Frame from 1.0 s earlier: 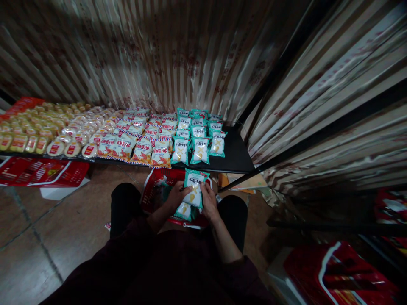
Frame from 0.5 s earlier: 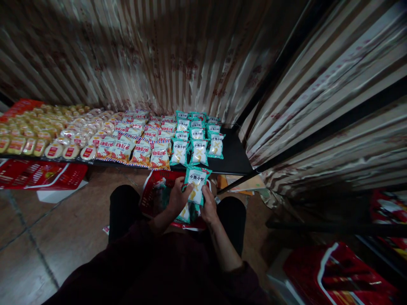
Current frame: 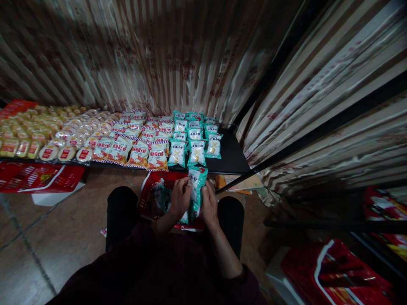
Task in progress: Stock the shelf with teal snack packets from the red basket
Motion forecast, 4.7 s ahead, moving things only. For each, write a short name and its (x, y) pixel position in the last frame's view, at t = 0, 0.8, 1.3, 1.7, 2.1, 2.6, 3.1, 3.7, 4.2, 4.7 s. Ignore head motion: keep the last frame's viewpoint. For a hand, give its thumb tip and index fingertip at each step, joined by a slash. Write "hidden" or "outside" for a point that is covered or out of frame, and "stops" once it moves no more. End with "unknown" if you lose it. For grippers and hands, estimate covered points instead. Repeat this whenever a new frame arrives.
teal snack packet: (196, 186) (187, 188) (188, 190) (187, 192) (193, 192) (201, 188) (215, 182) (223, 160) (219, 155) (217, 155)
right hand: (204, 188)/(203, 179) (203, 192)/(196, 186) (197, 193)/(197, 185) (198, 195)/(194, 187) (191, 200)/(197, 187) (205, 197)/(207, 187) (216, 189)/(218, 182) (227, 163)/(230, 157) (223, 157)/(224, 152) (220, 156)/(225, 150)

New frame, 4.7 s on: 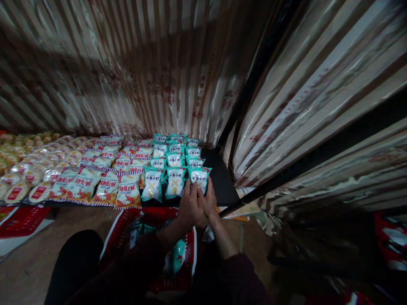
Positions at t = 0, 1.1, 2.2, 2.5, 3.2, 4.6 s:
teal snack packet: hidden hidden (161, 246) (162, 246) (173, 241) (167, 233)
left hand: (198, 198)/(197, 183) (193, 209)/(195, 192) unknown
right hand: (199, 187)/(207, 177) (200, 197)/(207, 185) (165, 250)/(166, 237) (165, 248)/(171, 232) (175, 245)/(179, 229) (177, 245)/(177, 227)

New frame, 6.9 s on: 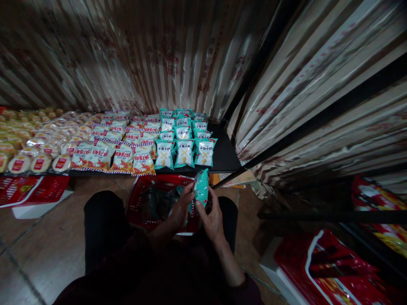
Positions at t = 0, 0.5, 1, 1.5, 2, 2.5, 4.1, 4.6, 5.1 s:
teal snack packet: (201, 188) (210, 188) (218, 187) (229, 172) (233, 161) (231, 152) (221, 125) (218, 122) (215, 119)
left hand: (194, 193)/(197, 184) (204, 199)/(205, 185) (214, 199)/(215, 184) (227, 185)/(227, 171) (233, 175)/(231, 161) (235, 165)/(228, 152) (243, 127)/(237, 121) unknown
right hand: (198, 201)/(207, 188) (208, 199)/(212, 188) (223, 197)/(226, 187) (233, 180)/(236, 173) (236, 168)/(237, 164) (235, 159)/(236, 155) unknown

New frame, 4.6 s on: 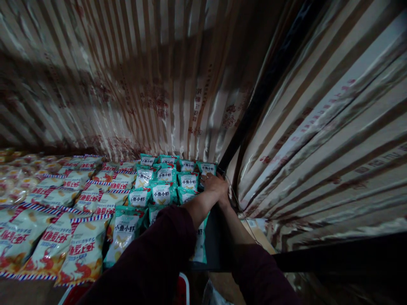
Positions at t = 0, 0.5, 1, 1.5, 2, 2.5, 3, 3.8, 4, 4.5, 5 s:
teal snack packet: (209, 175) (205, 171) (204, 171) (202, 169) (202, 169) (203, 176) stops

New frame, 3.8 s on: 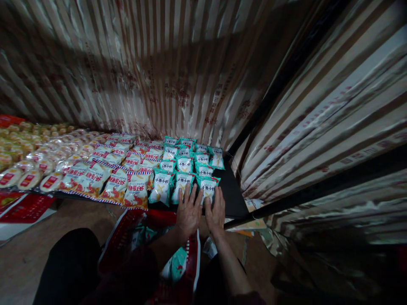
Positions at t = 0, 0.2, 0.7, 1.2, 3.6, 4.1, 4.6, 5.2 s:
teal snack packet: hidden hidden hidden hidden (158, 259) (158, 258) (166, 246) (170, 244)
left hand: (201, 206)/(203, 191) (200, 206)/(201, 192) (199, 208)/(200, 194) (195, 223)/(201, 209) (147, 253)/(147, 245) (155, 238)/(154, 236) (164, 243)/(163, 234) (167, 245)/(164, 233)
right hand: (208, 199)/(216, 187) (204, 197)/(212, 186) (204, 196)/(213, 185) (205, 207)/(215, 195) (159, 252)/(158, 248) (162, 253)/(165, 242) (171, 247)/(175, 237) (170, 246)/(175, 235)

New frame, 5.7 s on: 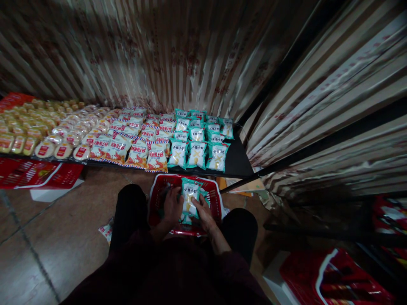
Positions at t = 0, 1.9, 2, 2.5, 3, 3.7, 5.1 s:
teal snack packet: (191, 197) (190, 194) (191, 194) (191, 195) (194, 195) (209, 186) (245, 165)
right hand: (192, 197)/(194, 191) (194, 202)/(195, 191) (194, 202)/(195, 192) (191, 205)/(193, 196) (198, 203)/(199, 193) (213, 194)/(212, 186) (248, 173)/(247, 168)

